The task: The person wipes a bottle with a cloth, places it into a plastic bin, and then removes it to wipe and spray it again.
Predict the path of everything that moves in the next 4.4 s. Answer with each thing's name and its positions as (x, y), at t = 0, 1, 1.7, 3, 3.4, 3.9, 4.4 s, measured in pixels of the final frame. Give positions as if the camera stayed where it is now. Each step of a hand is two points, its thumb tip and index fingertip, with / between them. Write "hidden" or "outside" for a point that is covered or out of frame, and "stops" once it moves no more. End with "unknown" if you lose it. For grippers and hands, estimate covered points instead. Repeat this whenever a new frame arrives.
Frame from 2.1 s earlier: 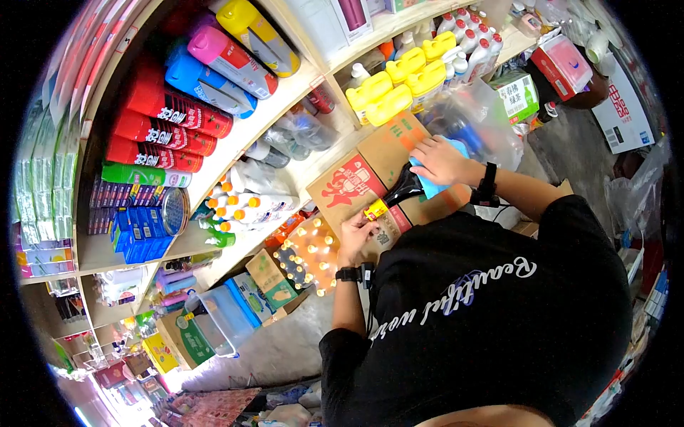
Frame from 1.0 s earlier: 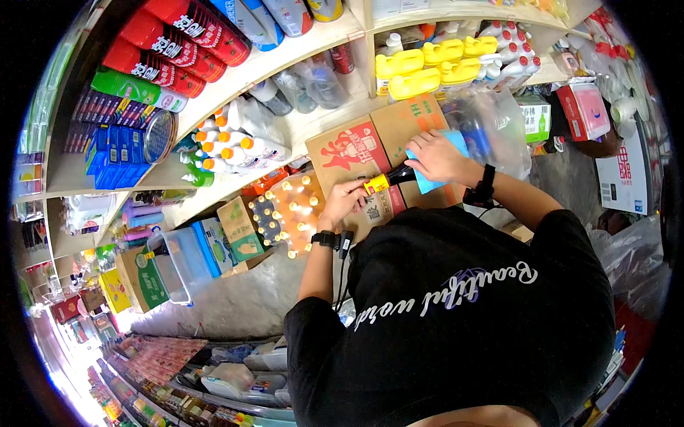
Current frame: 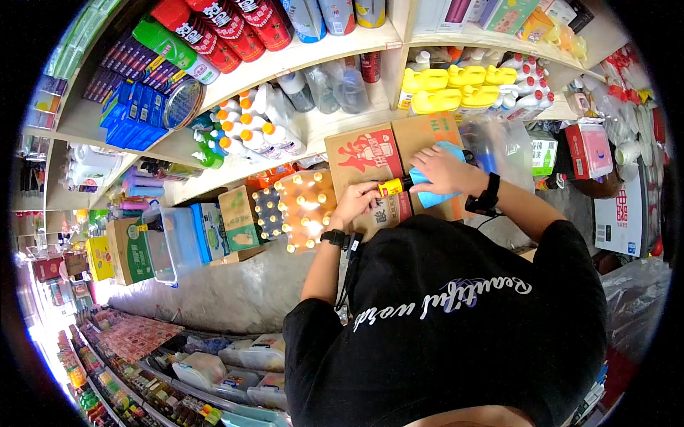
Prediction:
dark bottle with yellow label: (425, 178) (438, 173) (441, 172) (432, 174) (439, 174) stops
blue cloth: (438, 176) (426, 179) (411, 182) (415, 171) (500, 111) (472, 145) (450, 148)
left hand: (376, 193)/(381, 186) (378, 194)/(381, 189) (377, 197)/(381, 195) (370, 182)/(378, 193) (372, 183)/(380, 191) (372, 182)/(380, 189) (399, 176)/(400, 190)
right hand: (414, 190)/(418, 166) (407, 198)/(412, 177) (390, 207)/(392, 182) (399, 160)/(407, 155) (532, 102)/(508, 98) (479, 146)/(474, 119) (446, 154)/(448, 149)

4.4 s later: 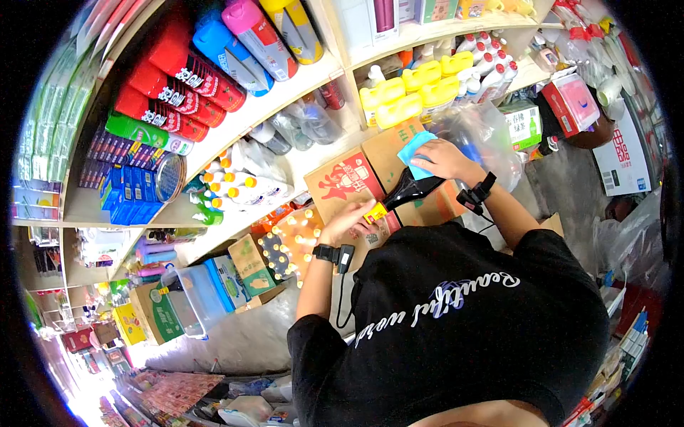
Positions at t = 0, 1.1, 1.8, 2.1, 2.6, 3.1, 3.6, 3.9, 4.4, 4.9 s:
blue cloth: (419, 155) (433, 171) (433, 173) (432, 172) (430, 171) (427, 172) (422, 174) (421, 173) (409, 175) (399, 188)
left hand: (374, 198)/(382, 210) (378, 205)/(366, 188) (350, 208)/(352, 203) (350, 208)/(353, 206) stops
right hand: (416, 163)/(418, 157) (430, 164)/(427, 153) (411, 164)/(419, 162) (408, 165)/(418, 162) (400, 166)/(413, 166) (394, 168)/(407, 167) (387, 175)/(401, 170) (380, 183)/(397, 175) (369, 201)/(388, 188) (357, 210)/(376, 197)

